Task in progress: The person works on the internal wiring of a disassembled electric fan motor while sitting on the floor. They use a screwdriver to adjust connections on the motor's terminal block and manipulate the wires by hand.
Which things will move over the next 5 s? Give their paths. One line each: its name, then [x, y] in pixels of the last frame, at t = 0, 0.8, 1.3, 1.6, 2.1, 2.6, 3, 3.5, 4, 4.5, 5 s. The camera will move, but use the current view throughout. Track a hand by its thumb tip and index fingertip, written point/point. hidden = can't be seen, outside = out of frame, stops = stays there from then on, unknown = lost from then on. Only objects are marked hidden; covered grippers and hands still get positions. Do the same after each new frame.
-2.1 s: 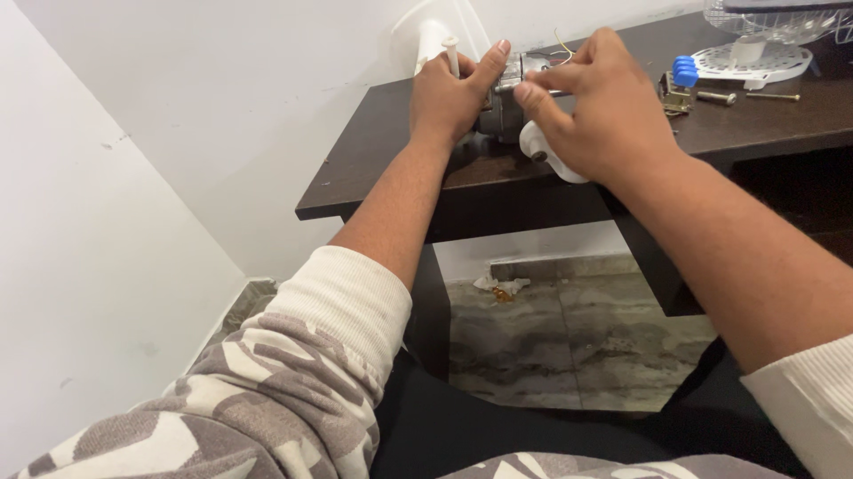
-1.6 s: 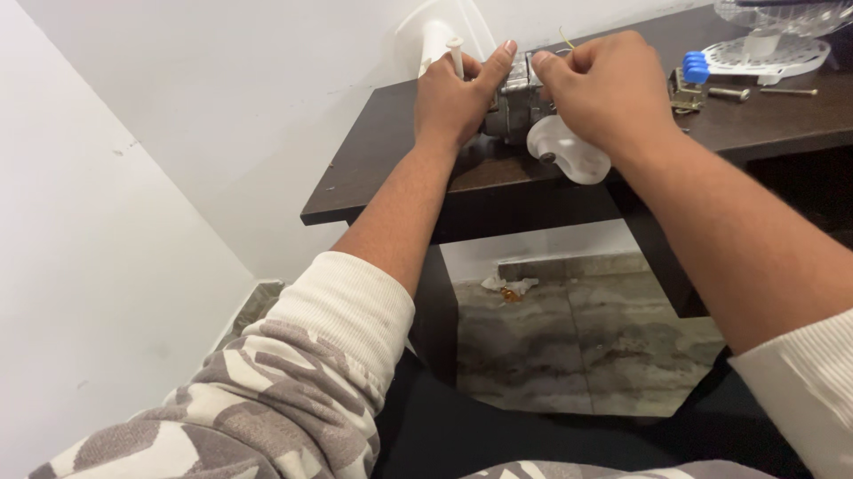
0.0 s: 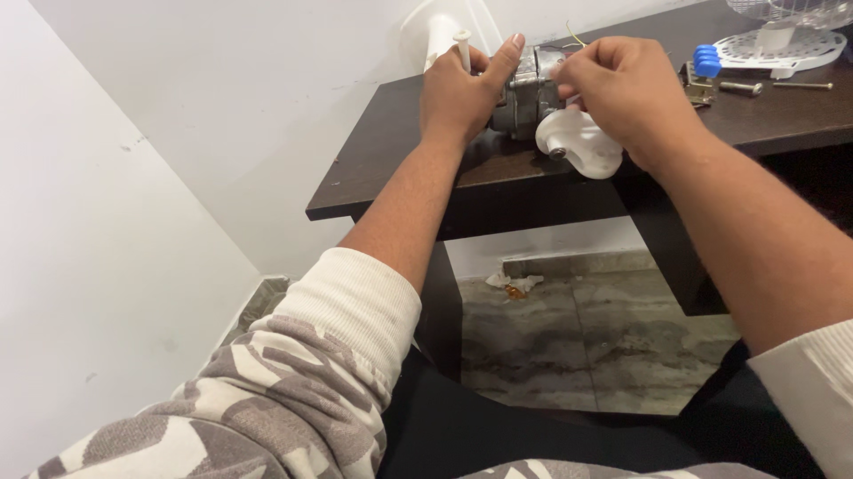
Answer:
right hand: [555, 70]/[562, 81] [550, 85]/[557, 80] [549, 76]/[563, 84] [552, 85]/[561, 83] [554, 82]/[561, 85] [551, 78]/[562, 85] [547, 80]/[559, 84] [547, 88]/[559, 83] [549, 84]/[556, 77] [559, 87]/[561, 70] [562, 85]/[569, 73]

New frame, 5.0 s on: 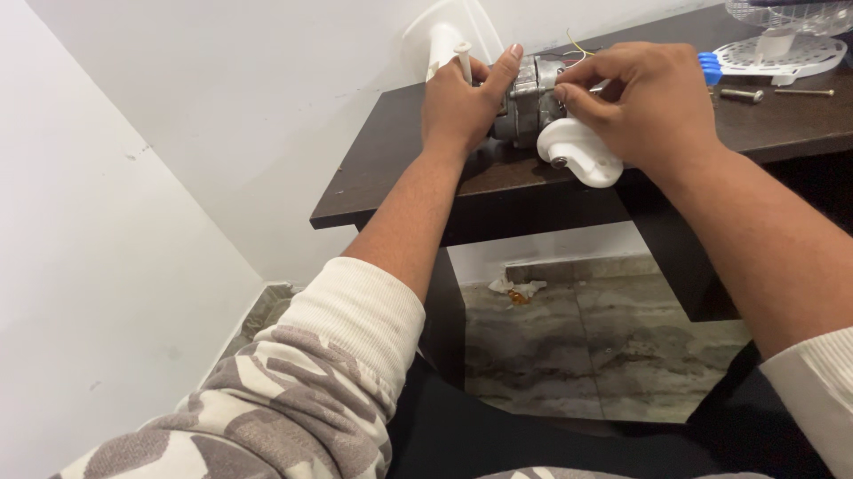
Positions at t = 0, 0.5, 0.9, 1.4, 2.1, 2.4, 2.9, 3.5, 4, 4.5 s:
right hand: [561, 93]/[568, 80] [568, 94]/[561, 77] [560, 89]/[555, 78] [560, 91]/[567, 80] [560, 94]/[557, 81] [557, 90]/[560, 79] [562, 78]/[576, 78] [565, 83]/[565, 104] [554, 71]/[563, 98] [562, 64]/[565, 95]

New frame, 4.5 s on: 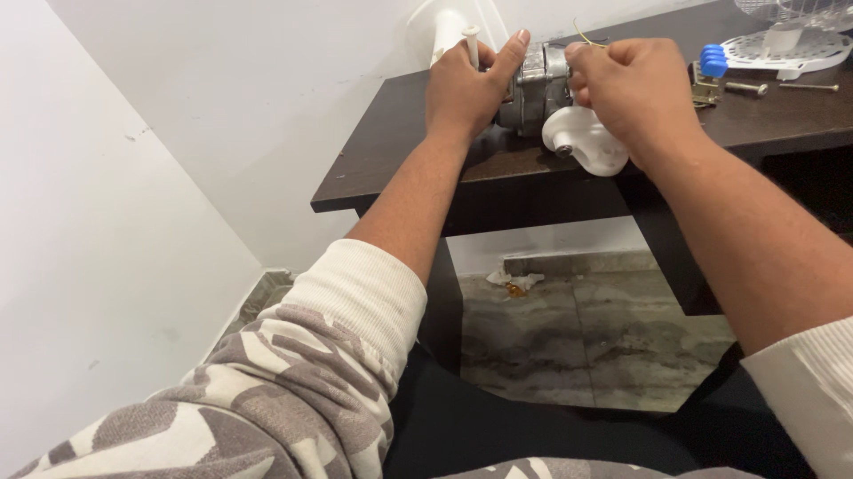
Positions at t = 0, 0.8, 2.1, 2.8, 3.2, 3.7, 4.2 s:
right hand: [573, 55]/[575, 87] [566, 62]/[575, 86] [564, 64]/[568, 90] [564, 66]/[575, 93] [565, 75]/[578, 80] [568, 76]/[575, 88] [563, 65]/[573, 96]

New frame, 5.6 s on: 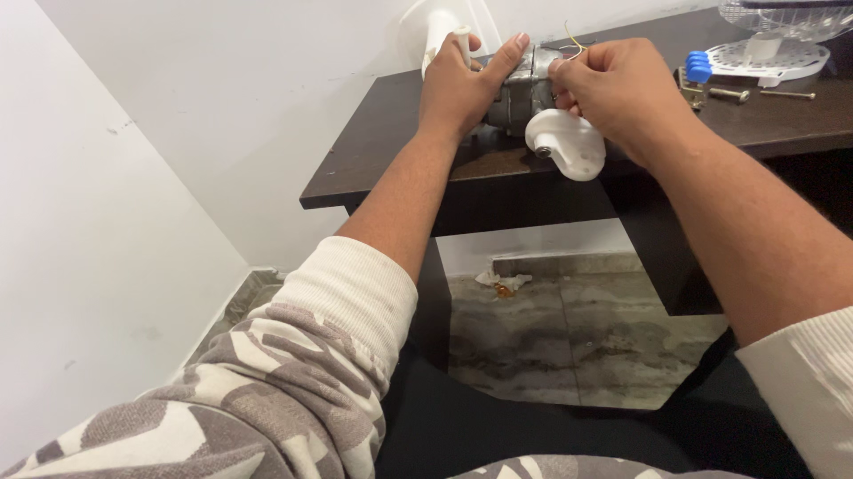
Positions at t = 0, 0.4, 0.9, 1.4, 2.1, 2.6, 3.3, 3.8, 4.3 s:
right hand: [552, 67]/[560, 99] [550, 73]/[561, 84] [551, 67]/[557, 100] [558, 80]/[565, 83] [555, 72]/[563, 91] [559, 76]/[563, 86] [555, 68]/[559, 94] [556, 68]/[560, 92] [560, 74]/[565, 76]

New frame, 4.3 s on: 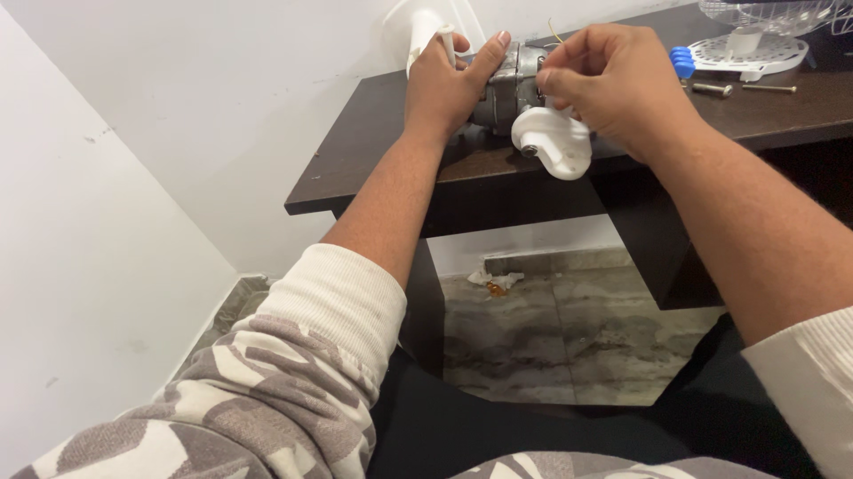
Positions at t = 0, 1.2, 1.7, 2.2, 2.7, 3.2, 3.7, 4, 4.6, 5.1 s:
right hand: [544, 72]/[549, 74] [543, 77]/[548, 82] [540, 73]/[545, 86] [537, 66]/[542, 86] [541, 86]/[550, 71] [537, 69]/[543, 100] [538, 74]/[548, 76] [533, 79]/[547, 78] [530, 92]/[548, 80] [532, 85]/[548, 91]

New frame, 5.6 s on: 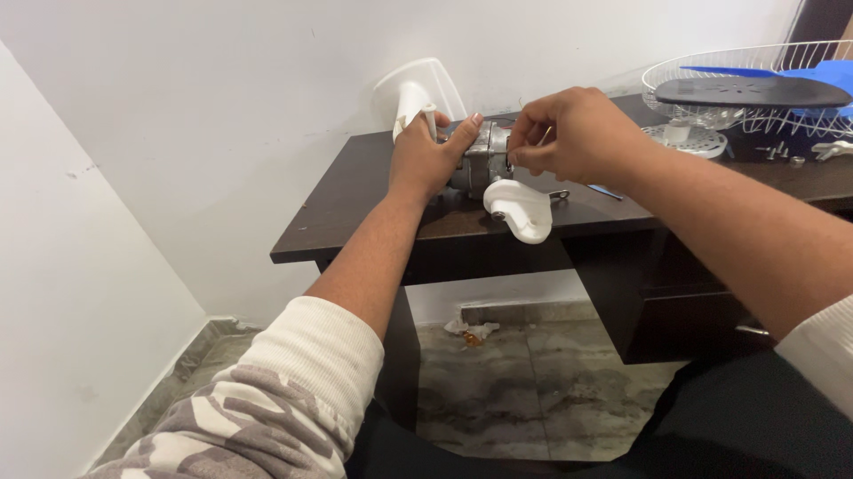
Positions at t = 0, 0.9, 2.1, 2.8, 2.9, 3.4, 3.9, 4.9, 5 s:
right hand: [515, 162]/[523, 159] [509, 153]/[517, 159] [512, 151]/[524, 159] [525, 156]/[525, 163] [520, 145]/[526, 168] [516, 148]/[524, 163] [515, 151]/[527, 156] stops

